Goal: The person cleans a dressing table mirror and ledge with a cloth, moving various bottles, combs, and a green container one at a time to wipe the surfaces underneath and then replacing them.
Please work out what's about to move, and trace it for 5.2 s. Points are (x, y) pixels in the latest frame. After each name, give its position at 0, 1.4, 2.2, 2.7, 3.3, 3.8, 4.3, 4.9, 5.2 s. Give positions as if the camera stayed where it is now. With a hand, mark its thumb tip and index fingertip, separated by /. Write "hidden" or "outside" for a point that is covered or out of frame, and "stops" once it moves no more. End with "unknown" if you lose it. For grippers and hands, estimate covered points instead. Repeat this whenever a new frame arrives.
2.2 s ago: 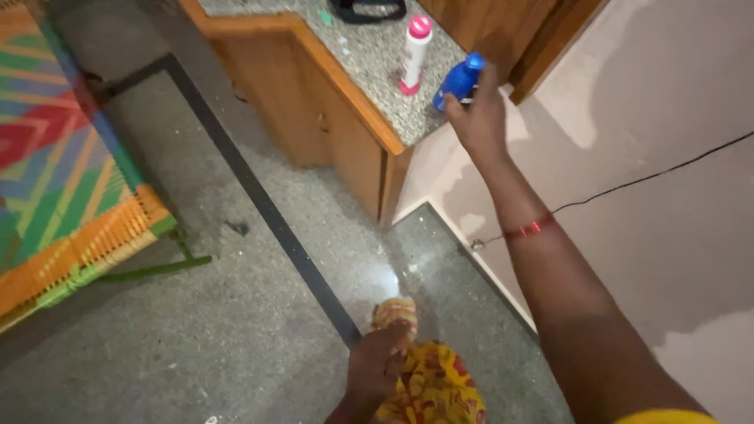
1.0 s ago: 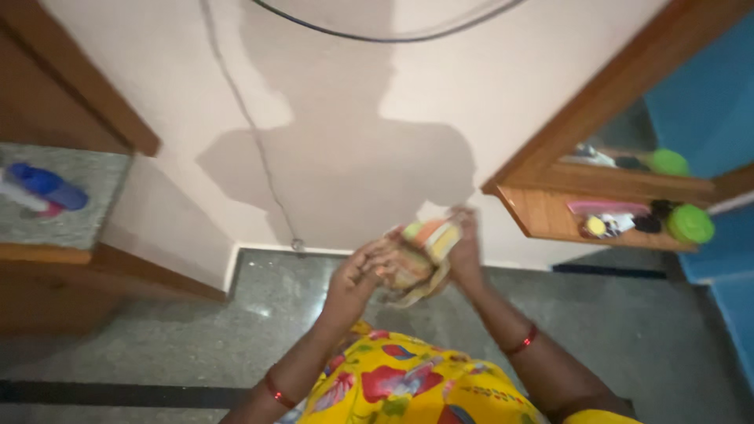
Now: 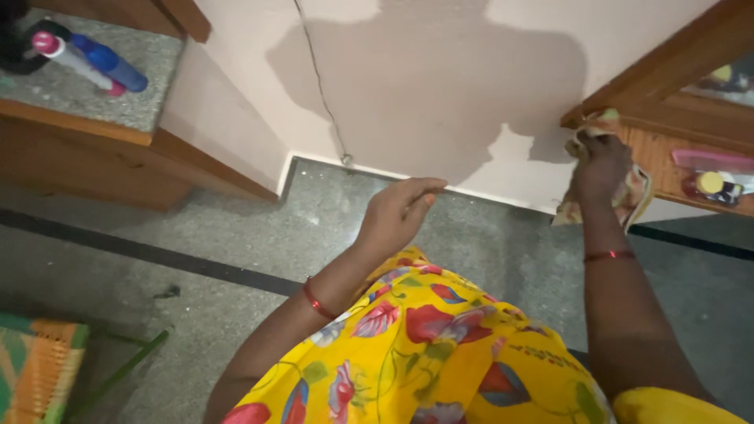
striped cleaning cloth: (613, 183) (586, 177) (571, 196) (541, 197) (581, 170) (608, 173) (582, 182) (579, 204) (560, 224)
left hand: (430, 198)/(438, 184) (433, 204)/(450, 174) (428, 199)/(443, 175) (419, 199)/(433, 174) (423, 190)/(440, 165) (423, 194)/(441, 165) (426, 193)/(444, 165) (430, 211)/(440, 165) (432, 214)/(442, 168)
right hand: (584, 152)/(590, 140) (568, 152)/(576, 128) (591, 160)/(599, 157) (560, 156)/(568, 136) (564, 145)/(583, 126) (574, 151)/(593, 126) (590, 164)/(591, 147) (601, 172)/(623, 171) (582, 176)/(601, 166)

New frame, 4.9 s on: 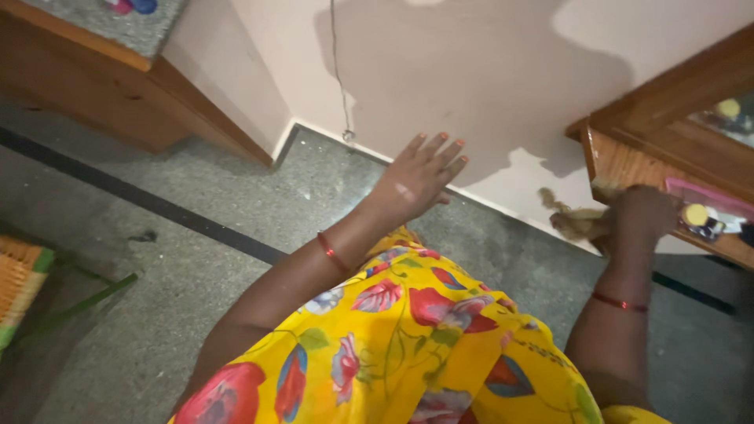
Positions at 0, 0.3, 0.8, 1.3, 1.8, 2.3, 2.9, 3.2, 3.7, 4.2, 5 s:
striped cleaning cloth: (582, 220) (561, 237) (561, 197) (581, 213) (562, 204) (562, 260) (556, 241) (546, 203) (546, 245) (537, 198) (562, 207)
right hand: (610, 192)/(631, 195) (590, 193)/(610, 186) (599, 157)/(621, 154) (613, 186)/(619, 178) (584, 174)/(597, 157) (602, 195)/(620, 193) (599, 163)/(610, 150) (578, 184)/(607, 161) (603, 184)/(621, 167) (569, 174)/(585, 136) (595, 184)/(614, 175)

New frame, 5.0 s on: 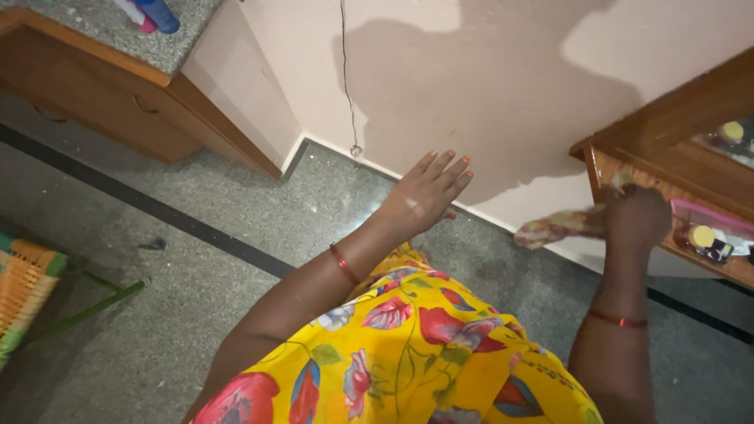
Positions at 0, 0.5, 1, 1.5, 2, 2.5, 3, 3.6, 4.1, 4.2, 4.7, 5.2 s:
striped cleaning cloth: (565, 225) (580, 244) (573, 229) (564, 239) (564, 208) (540, 241) (545, 198) (520, 188) (449, 204) (451, 199) (467, 181) (521, 197)
small jar with yellow lid: (697, 237) (697, 237) (697, 237) (697, 237) (697, 237) (697, 237) (697, 237) (697, 237) (697, 237) (675, 206) (624, 202) (614, 201)
small black printed packet: (719, 251) (719, 251) (719, 251) (719, 251) (719, 251) (719, 251) (719, 251) (719, 251) (681, 226) (668, 217) (648, 209) (633, 215)
left hand: (452, 218)/(470, 172) (452, 220)/(469, 174) (462, 218)/(484, 173) (469, 222)/(490, 178) (497, 235)/(525, 191) (507, 236)/(541, 196) (508, 236)/(544, 191) (497, 203)/(533, 148) (539, 219)/(541, 184) (541, 215)/(540, 193) (555, 213)/(549, 203) (605, 234)/(645, 203)
right hand: (598, 204)/(617, 195) (615, 221)/(630, 221) (614, 220)/(621, 218) (599, 217)/(603, 200) (589, 206)/(591, 178) (575, 223)/(580, 203) (556, 216)/(553, 194) (653, 207)/(681, 195) (650, 233)/(689, 219) (645, 225)/(683, 209) (671, 233)/(712, 198) (651, 219)/(673, 186)

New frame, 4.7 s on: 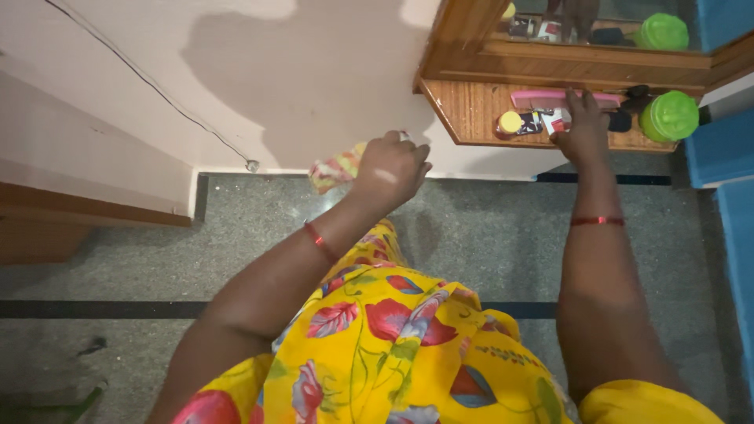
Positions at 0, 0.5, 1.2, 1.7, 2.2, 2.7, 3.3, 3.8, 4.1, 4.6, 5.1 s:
striped cleaning cloth: (338, 168) (407, 159) (422, 155) (413, 161) (411, 158) (375, 157) (136, 269) outside outside outside (51, 260)
pink comb: (563, 98) (565, 104) (542, 99) (539, 116) (547, 112) (502, 107) (458, 133) outside outside outside outside
small jar with yellow lid: (508, 124) (500, 126) hidden hidden (491, 120) (467, 112) (197, 161) outside outside outside outside
small black printed packet: (529, 122) (520, 132) (514, 133) (494, 124) (495, 127) (467, 120) (198, 170) outside outside outside outside
flat white tube: (554, 121) hidden hidden (547, 135) (543, 136) (504, 122) (209, 134) outside outside outside outside
left hand: (429, 167)/(420, 160) (491, 164)/(512, 123) (503, 141)/(505, 131) (484, 129)/(482, 123) (473, 140)/(476, 123) (455, 134)/(450, 120) (188, 191)/(167, 176) outside outside outside (71, 262)/(42, 235)
right hand: (555, 137)/(574, 92) (533, 131)/(539, 94) (525, 116)/(526, 99) (528, 138)/(526, 105) (532, 140)/(537, 102) (515, 129)/(517, 97) (475, 154)/(476, 124) (67, 139)/(47, 105) (17, 108)/(9, 90) outside (131, 172)/(99, 160)

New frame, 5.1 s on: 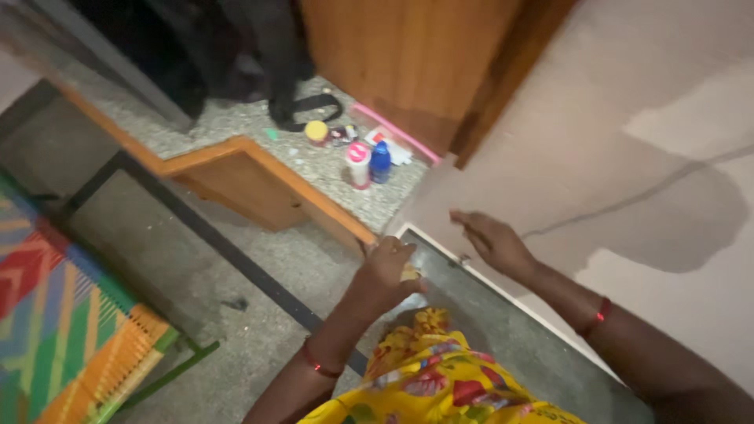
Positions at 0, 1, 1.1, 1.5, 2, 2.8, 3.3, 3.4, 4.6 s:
striped cleaning cloth: (409, 273) (655, 362) (658, 364) (658, 364) (657, 363) (682, 374) (680, 357) (675, 354) (568, 377)
black car key fob: outside outside outside outside outside outside outside outside (651, 335)
left hand: (424, 286)/(412, 251) (674, 402)/(656, 397) (679, 407)/(663, 402) (721, 423)/(697, 414) outside outside outside outside (642, 349)/(612, 327)
right hand: (470, 232)/(457, 212) outside outside outside outside outside outside outside outside

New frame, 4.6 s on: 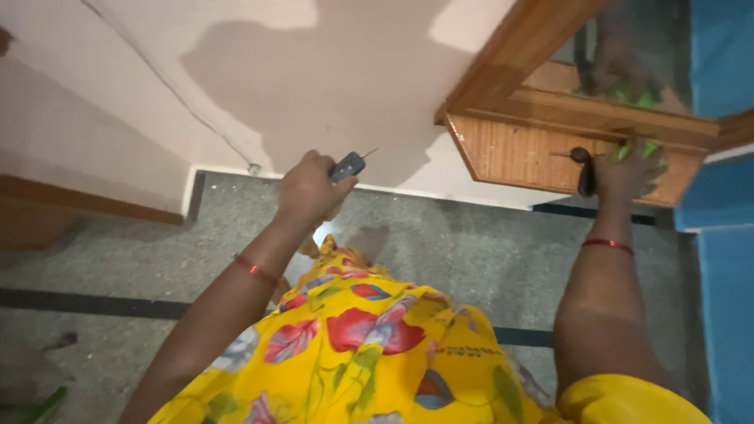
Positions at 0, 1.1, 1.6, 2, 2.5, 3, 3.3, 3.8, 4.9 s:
striped cleaning cloth: (311, 241) (311, 244) (314, 243) (281, 270) (160, 292) outside outside (66, 253) outside
black car key fob: (346, 167) (349, 172) (350, 172) (307, 190) (113, 209) outside outside outside outside
key with brown leather tag: (584, 168) (584, 168) (580, 168) (524, 172) (413, 181) outside outside outside outside
round green container: (634, 153) (643, 161) (632, 159) (562, 157) (421, 155) outside outside outside outside
left hand: (356, 183)/(335, 177) (355, 187)/(332, 180) (357, 186)/(334, 179) (326, 199)/(304, 194) (166, 205)/(142, 210) outside outside (77, 170)/(78, 162) (29, 182)/(5, 152)
right hand: (600, 160)/(639, 131) (623, 171)/(660, 146) (594, 166)/(635, 146) unknown

